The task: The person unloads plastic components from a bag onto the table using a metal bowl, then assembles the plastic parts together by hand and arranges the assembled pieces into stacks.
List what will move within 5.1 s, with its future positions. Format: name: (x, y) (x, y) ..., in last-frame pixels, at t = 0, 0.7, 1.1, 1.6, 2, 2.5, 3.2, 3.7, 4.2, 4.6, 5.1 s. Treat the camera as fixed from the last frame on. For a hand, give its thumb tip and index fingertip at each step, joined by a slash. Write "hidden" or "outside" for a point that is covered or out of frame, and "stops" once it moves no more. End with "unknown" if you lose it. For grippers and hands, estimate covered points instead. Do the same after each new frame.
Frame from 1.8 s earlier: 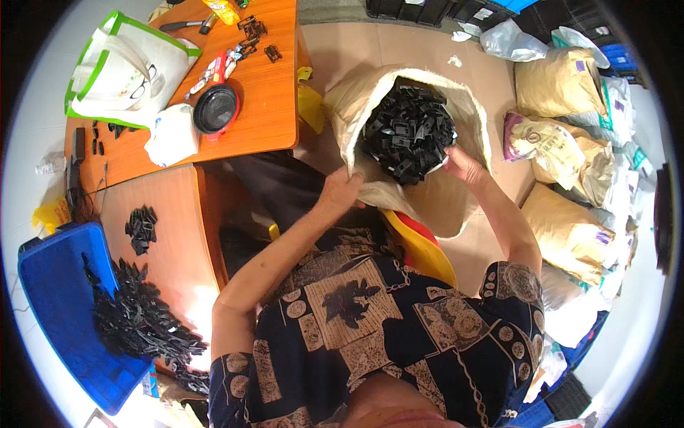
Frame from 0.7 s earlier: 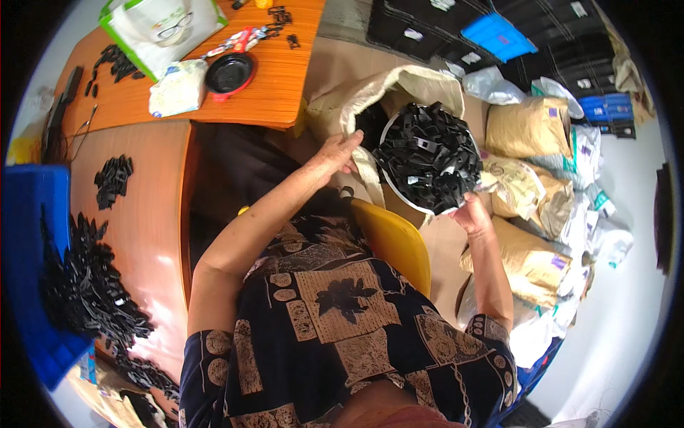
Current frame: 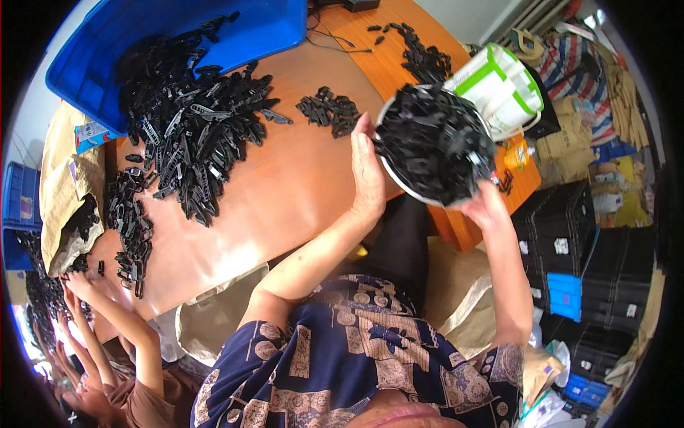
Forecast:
large beige woven sack: (460, 300) (460, 300) (460, 300) (460, 300) (460, 300) (460, 300) (475, 290) (476, 292) (481, 304) (472, 305) (475, 304)
round metal bowl: (434, 144) (376, 57) (349, 32) (319, 24) (373, 23) (533, 306) hidden hidden hidden hidden (423, 314)
left hand: (368, 132)/(369, 116) (350, 72)/(330, 65) (338, 72)/(315, 65) (300, 85)/(288, 77) (298, 115)/(290, 107) (463, 267)/(461, 248) (455, 309)/(447, 285) (440, 303)/(434, 298) (443, 325)/(437, 321) (431, 314)/(436, 309) (452, 300)/(447, 297)
right hand: (468, 173)/(452, 160) (404, 57)/(396, 41) (378, 25)/(371, 3) (361, 32)/outside (412, 36)/outside (559, 329)/(564, 309) (444, 290)/(461, 277) (442, 279)/(460, 278) (461, 255)/(475, 249) (457, 241)/(464, 228) (439, 322)/(439, 305)

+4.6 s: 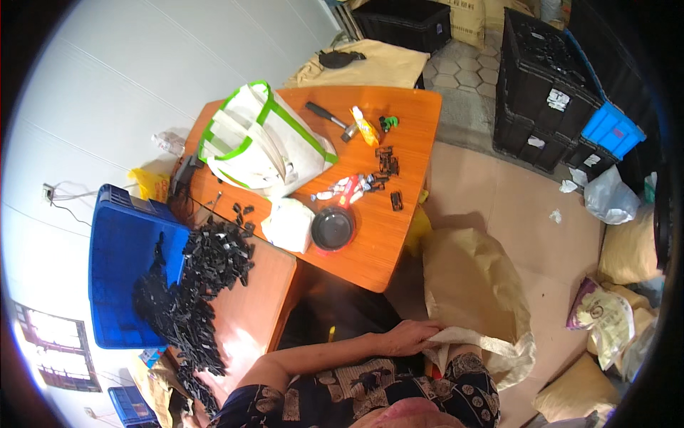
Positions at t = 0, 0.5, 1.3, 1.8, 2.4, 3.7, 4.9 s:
large beige woven sack: (478, 300) (472, 302) (442, 294) (363, 325) stops
round metal bowl: hidden (464, 323) (506, 299) (263, 225) (211, 218) (365, 207) hidden
left hand: (434, 341)/(442, 330) (445, 314)/(447, 310) (435, 294)/(435, 290) (216, 259)/(204, 255) (218, 236)/(202, 233) (233, 256)/(206, 244) (92, 340)/(81, 334)
right hand: (444, 228)/(445, 207) (485, 318)/(478, 299) (521, 340)/(519, 320) (286, 231)/(283, 218) (217, 206)/(203, 185) (416, 241)/(424, 180) (283, 274)/(280, 263)

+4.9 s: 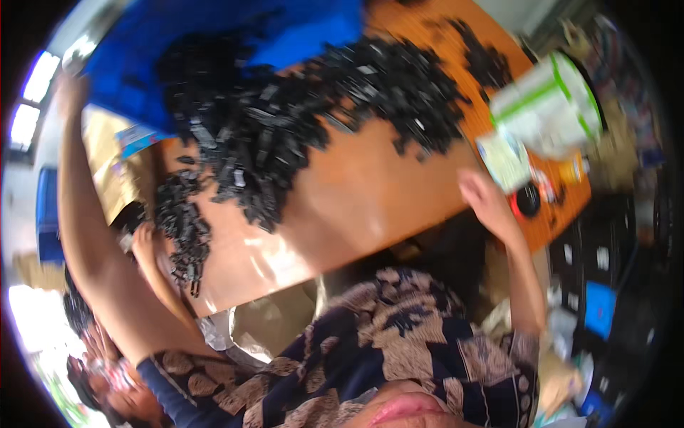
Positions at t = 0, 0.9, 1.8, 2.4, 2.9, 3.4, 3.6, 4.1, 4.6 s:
long black plastic part: hidden hidden hidden (344, 214) (357, 218) (360, 217) (355, 218) (361, 223) (361, 223)
long black plastic part: hidden hidden hidden hidden hidden hidden hidden (315, 196) (359, 186)
small black plastic clip: hidden hidden (379, 188) (392, 180) (388, 205) hidden hidden hidden hidden
left hand: (88, 69)/(80, 55) (275, 198)/(256, 190) (288, 211)/(288, 196) (344, 218)/(339, 212) (353, 226)/(348, 213) (358, 227)/(355, 219) (350, 228)/(346, 218) (314, 206)/(311, 194) (370, 187)/(360, 171)
right hand: (464, 188)/(463, 174) (458, 111)/(457, 102) (377, 192)/(378, 185) (390, 187)/(392, 176) (388, 214)/(392, 204) (382, 221)/(385, 210) (377, 215)/(377, 203) (417, 160)/(405, 150) (410, 173)/(407, 168)

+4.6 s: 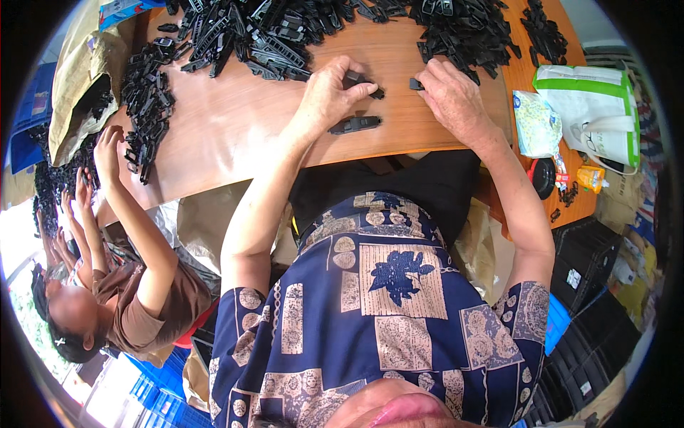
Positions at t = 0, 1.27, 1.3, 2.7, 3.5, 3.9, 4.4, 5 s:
long black plastic part: (361, 82) (355, 115) stops
long black plastic part: hidden hidden hidden (365, 86) (383, 85) (380, 88) stops
long black plastic part: hidden hidden hidden (369, 48) (361, 43) (361, 43) (373, 54) (379, 67)
small black plastic clip: hidden hidden hidden (422, 76) (404, 89) hidden hidden hidden
small black plastic clip: hidden hidden hidden hidden hidden hidden (416, 57) (401, 68)
left hand: (372, 89)/(363, 68) (280, 93)/(275, 73) (275, 89)/(271, 70) (347, 83)/(369, 71) (370, 89)/(368, 78) (360, 85)/(360, 75) (363, 59)/(376, 42) (361, 72)/(361, 57)
right hand: (425, 88)/(424, 80) (423, 58)/(429, 49) (423, 57)/(428, 49) (419, 84)/(426, 75) (402, 95)/(413, 89) (404, 72)/(400, 60) (416, 63)/(413, 51) (404, 75)/(409, 62)

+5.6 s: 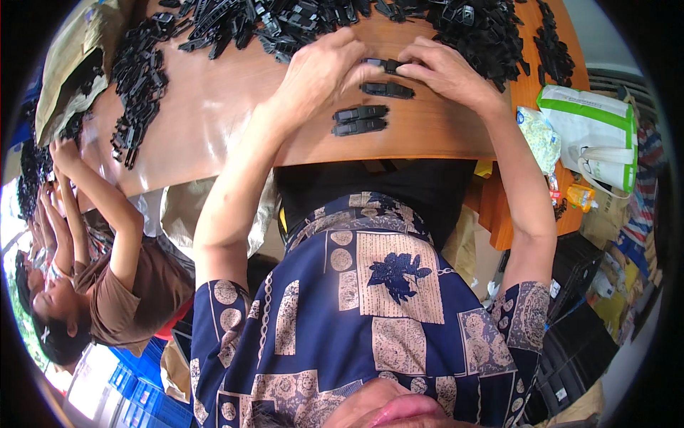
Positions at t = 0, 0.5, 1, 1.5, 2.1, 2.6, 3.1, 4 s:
long black plastic part: (359, 127) (281, 184) hidden hidden hidden hidden hidden hidden
long black plastic part: (359, 113) (281, 170) hidden hidden hidden hidden hidden hidden
long black plastic part: (387, 90) (285, 156) hidden hidden hidden hidden hidden hidden
long black plastic part: (383, 65) (278, 149) hidden hidden hidden hidden hidden hidden
long black plastic part: hidden hidden hidden (322, 90) (309, 105) (317, 113) (321, 112) (324, 116)
long black plastic part: hidden hidden hidden (276, 56) (276, 56) (276, 56) (276, 56) (296, 76)
small black plastic clip: hidden hidden hidden hidden hidden (378, 100) (354, 116) hidden
left hand: (372, 83)/(366, 60) (292, 182)/(272, 160) (247, 132)/(242, 110) (304, 104)/(307, 96) (302, 119)/(296, 100) (312, 127)/(307, 107) (319, 129)/(316, 112) (291, 80)/(295, 68)
right hand: (402, 73)/(405, 59) (315, 152)/(294, 137) (349, 122)/(341, 105) (467, 94)/(481, 79) (432, 96)/(429, 91) (381, 105)/(382, 93) (359, 127)/(364, 116) (423, 63)/(416, 47)

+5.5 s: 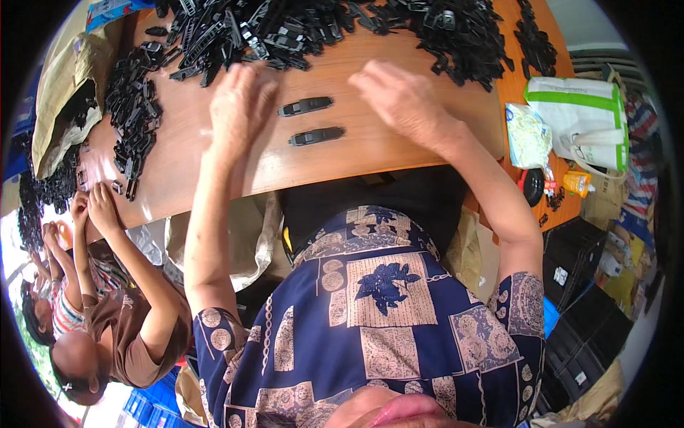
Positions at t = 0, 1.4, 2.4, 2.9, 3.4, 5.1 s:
long black plastic part: (306, 106) (306, 106) (306, 106) (308, 122) hidden hidden
long black plastic part: hidden (334, 99) (346, 105) (329, 91) hidden hidden
small black plastic clip: hidden (402, 92) (367, 103) hidden hidden hidden
left hand: (276, 90)/(269, 75) (317, 107)/(317, 88) (327, 112)/(326, 98) (328, 123)/(318, 75) (256, 200)/(237, 177) (304, 135)/(303, 115)
right hand: (368, 95)/(359, 81) (387, 97)/(406, 81) (370, 113)/(378, 100) (345, 91)/(348, 84) (397, 80)/(399, 71) (384, 120)/(381, 108)

